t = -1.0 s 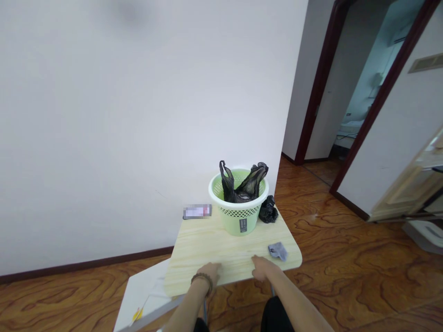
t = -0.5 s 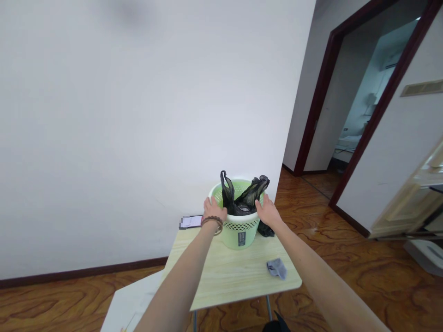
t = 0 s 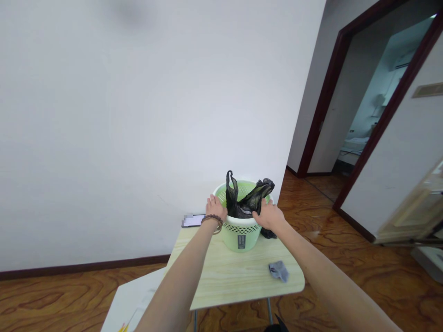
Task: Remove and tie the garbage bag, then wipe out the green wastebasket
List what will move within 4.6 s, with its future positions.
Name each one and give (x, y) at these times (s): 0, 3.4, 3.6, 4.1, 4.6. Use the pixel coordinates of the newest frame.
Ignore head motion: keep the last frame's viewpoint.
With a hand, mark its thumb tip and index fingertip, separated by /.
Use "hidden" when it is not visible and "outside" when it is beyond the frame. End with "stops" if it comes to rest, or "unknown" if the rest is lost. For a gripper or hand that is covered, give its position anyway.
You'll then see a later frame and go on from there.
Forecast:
left hand: (222, 208)/(214, 197) (223, 189)/(225, 192) (226, 188)/(229, 195) (235, 204)/(229, 208) (222, 201)/(221, 202)
right hand: (254, 210)/(264, 199) (246, 196)/(247, 198) (252, 189)/(248, 196) (257, 191)/(254, 196) (263, 190)/(260, 191)

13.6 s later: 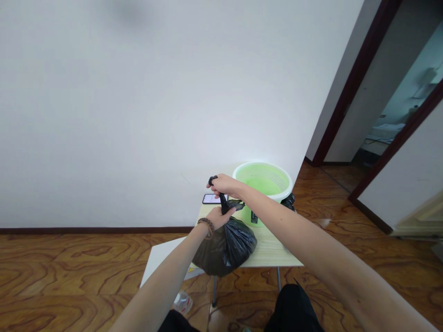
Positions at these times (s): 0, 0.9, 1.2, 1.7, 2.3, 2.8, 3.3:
filled black garbage bag: (226, 246) (225, 246) (224, 244) (218, 241) (217, 243) (218, 239) (222, 238)
left hand: (234, 207)/(226, 222) (227, 203)/(227, 227) (224, 199)/(228, 220) (225, 202)/(228, 210) (225, 213)/(227, 209) (217, 209)/(218, 210) (215, 210)/(214, 212)
right hand: (211, 187)/(207, 188) (231, 217)/(225, 205) (233, 206)/(234, 210) (230, 215)/(231, 225) (236, 228)/(233, 234) (231, 207)/(228, 201) (221, 211)/(217, 213)

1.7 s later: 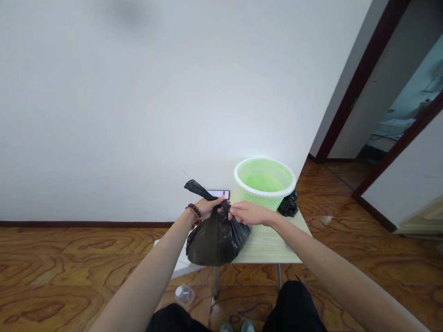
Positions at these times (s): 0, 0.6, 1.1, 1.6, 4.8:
left hand: (226, 197)/(228, 206) (225, 209)/(227, 205) (217, 204)/(218, 206) (215, 205)/(214, 208) (213, 232)/(214, 226)
right hand: (230, 211)/(231, 221) (237, 223)/(233, 230) (232, 203)/(228, 196) (221, 207)/(217, 208) (229, 225)/(230, 218)

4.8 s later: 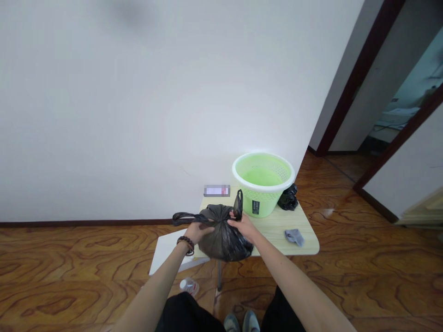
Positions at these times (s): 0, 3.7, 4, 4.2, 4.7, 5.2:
left hand: (213, 228)/(214, 222) (228, 224)/(228, 222) (227, 212)/(223, 223) (227, 211)/(219, 225) (225, 208)/(224, 223) (224, 209)/(227, 215)
right hand: (229, 220)/(230, 213) (220, 194)/(221, 200) (219, 193)/(217, 188) (228, 212)/(226, 190) (232, 224)/(233, 225) (228, 236)/(231, 243)

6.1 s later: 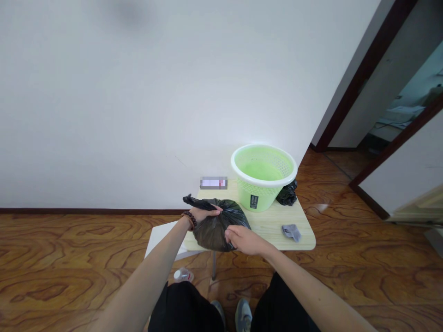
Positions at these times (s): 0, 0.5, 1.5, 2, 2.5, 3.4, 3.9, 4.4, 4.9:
left hand: (219, 213)/(222, 211) (219, 211)/(220, 209) (218, 210)/(218, 209) (218, 211)/(218, 209) (210, 212)/(219, 211) (210, 206)/(210, 205) unknown
right hand: (227, 231)/(230, 243) (226, 235)/(226, 247) (223, 233)/(224, 236) (223, 235)/(224, 238) (231, 223)/(229, 226) (223, 207)/(218, 205) (217, 209)/(216, 207) (226, 211)/(225, 211) (218, 202)/(222, 209)

